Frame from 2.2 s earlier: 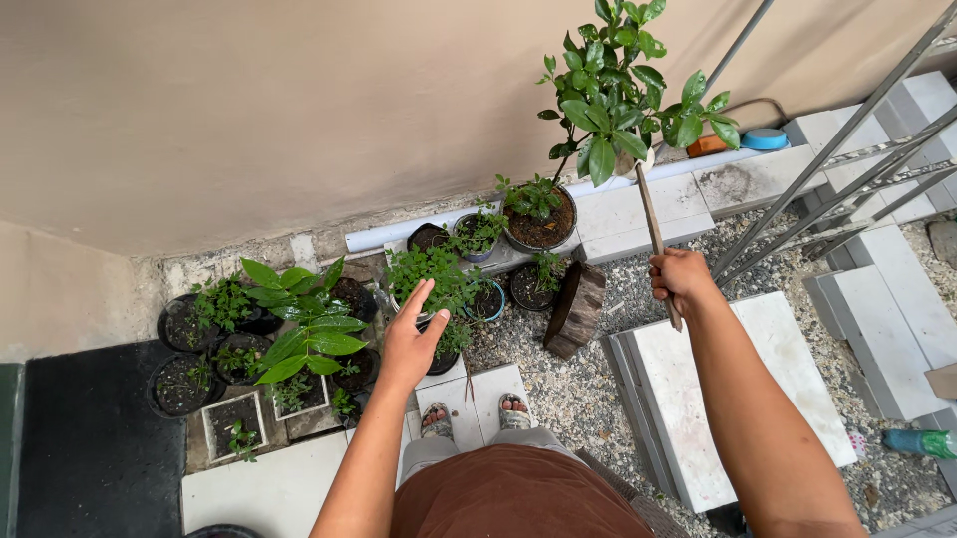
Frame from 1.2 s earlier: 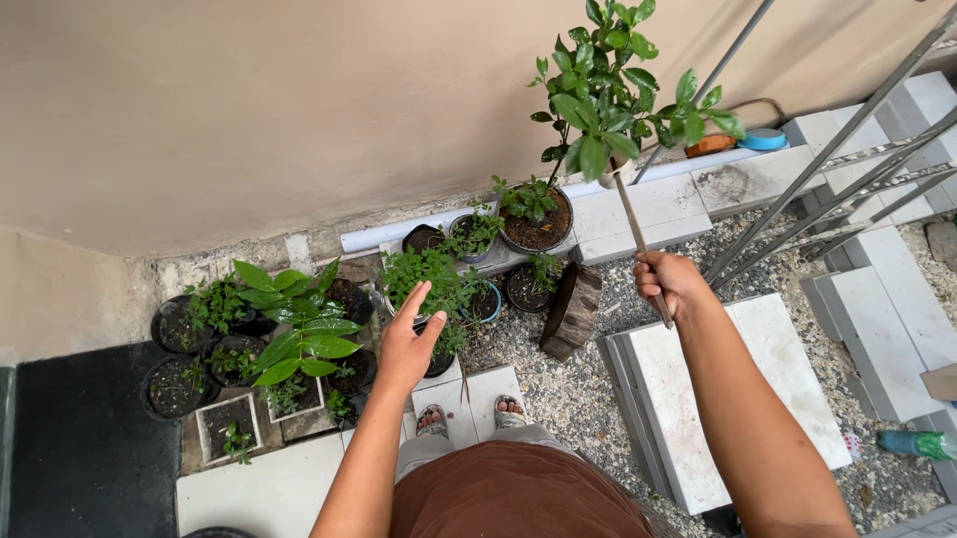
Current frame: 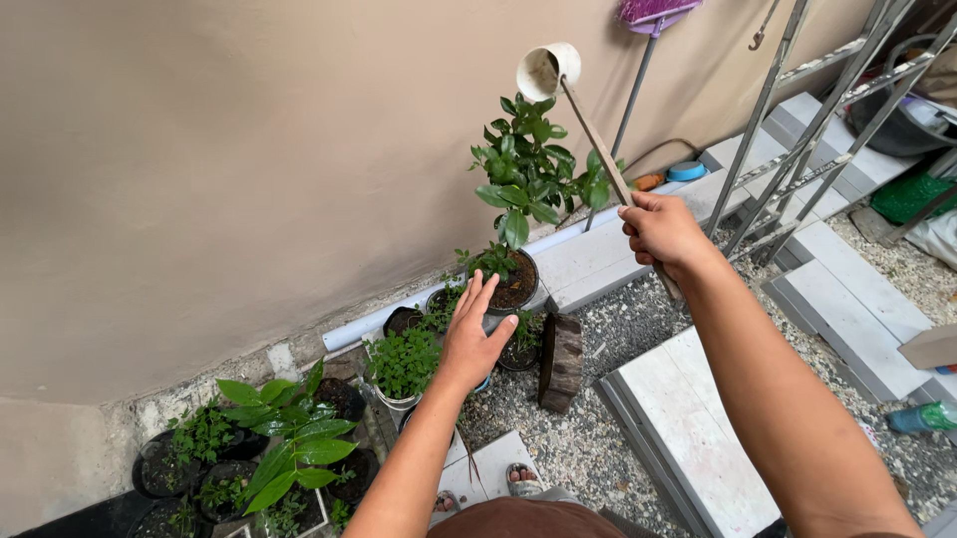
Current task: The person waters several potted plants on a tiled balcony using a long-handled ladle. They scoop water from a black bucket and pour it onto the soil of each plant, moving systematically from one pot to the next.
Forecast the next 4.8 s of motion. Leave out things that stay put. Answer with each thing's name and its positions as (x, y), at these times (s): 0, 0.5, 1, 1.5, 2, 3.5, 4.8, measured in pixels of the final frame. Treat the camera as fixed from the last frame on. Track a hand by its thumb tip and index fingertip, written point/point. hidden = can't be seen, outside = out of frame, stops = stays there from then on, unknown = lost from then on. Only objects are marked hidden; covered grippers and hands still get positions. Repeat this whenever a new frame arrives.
long-handled ladle with white cup: (606, 157) (593, 134) (589, 124) (586, 137) (590, 126) (614, 183) (614, 211)
left hand: (514, 320)/(495, 274) (499, 308)/(478, 265) (499, 292)/(475, 248) (503, 270)/(480, 226) (503, 274)/(481, 231) (510, 252)/(480, 202) (518, 253)/(493, 204)
right hand: (618, 209)/(615, 213) (606, 185)/(598, 187) (603, 176)/(597, 176) (608, 183)/(613, 188) (607, 172)/(608, 176) (644, 240)/(627, 235) (641, 273)/(629, 273)

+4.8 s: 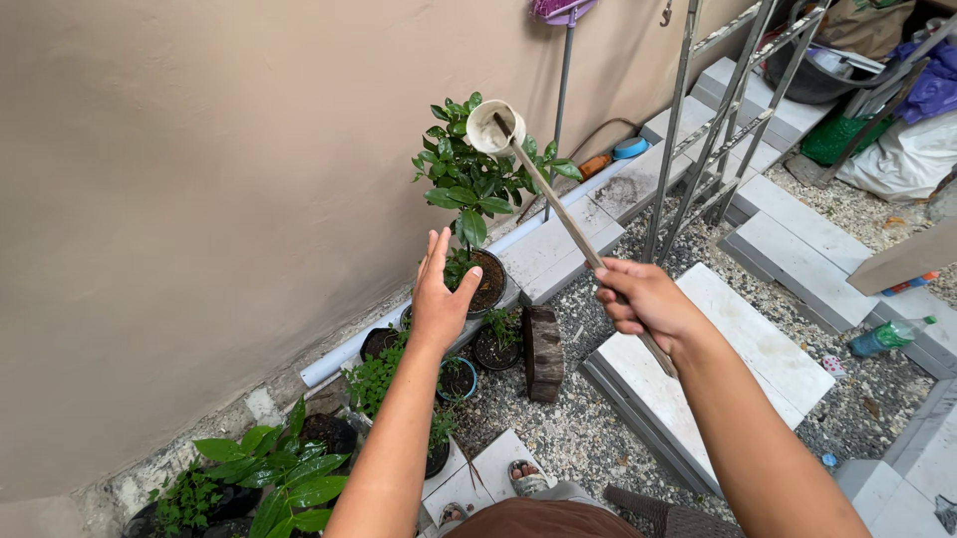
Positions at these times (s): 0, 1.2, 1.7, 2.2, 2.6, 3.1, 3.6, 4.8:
long-handled ladle with white cup: (564, 217) (569, 169) (551, 126) (552, 113) (555, 137) (530, 199) (421, 294) outside
left hand: (478, 273)/(444, 228) (481, 275)/(446, 233) (475, 278)/(438, 239) (477, 277)/(441, 241) (479, 278)/(448, 243) (468, 308)/(431, 277) (395, 418)/(341, 405) outside
right hand: (601, 273)/(589, 274) (596, 230)/(588, 219) (590, 198)/(595, 174) (596, 194)/(598, 167) (597, 217)/(598, 192) (569, 257)/(554, 247) (474, 336)/(468, 336) outside

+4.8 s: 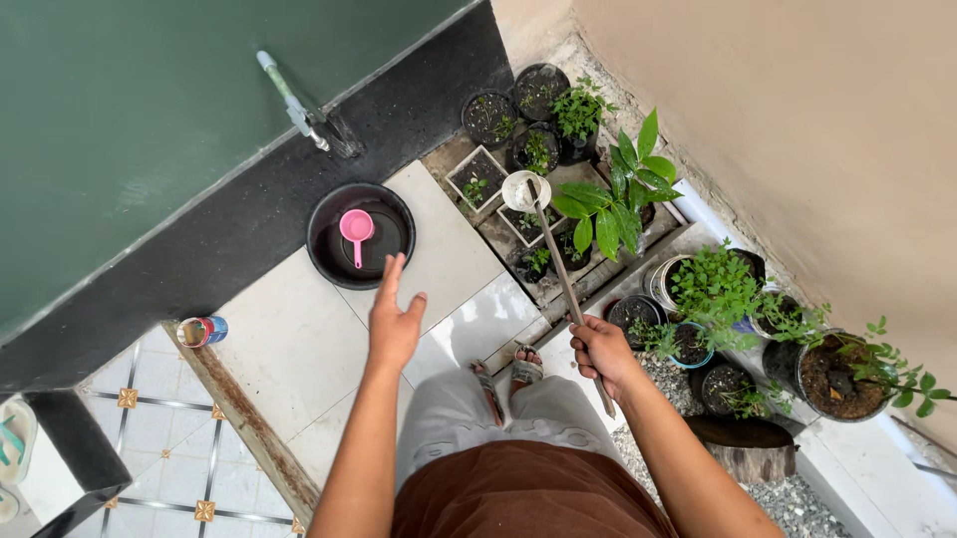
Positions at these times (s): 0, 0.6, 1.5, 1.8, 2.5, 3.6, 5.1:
long-handled ladle with white cup: (562, 275) (496, 272) (400, 269) (400, 262) (409, 272) (435, 256) (577, 148)
left hand: (423, 292)/(399, 249) (391, 222)/(389, 178) (362, 287)/(356, 273) (362, 296)/(357, 282) (363, 301)/(356, 286) (365, 250)/(365, 230) (441, 112)/(432, 80)
right hand: (572, 327)/(568, 324) (490, 318)/(490, 315) (400, 308)/(408, 304) (411, 305)/(417, 289) (415, 317)/(423, 300) (426, 301)/(426, 290) (560, 195)/(559, 189)

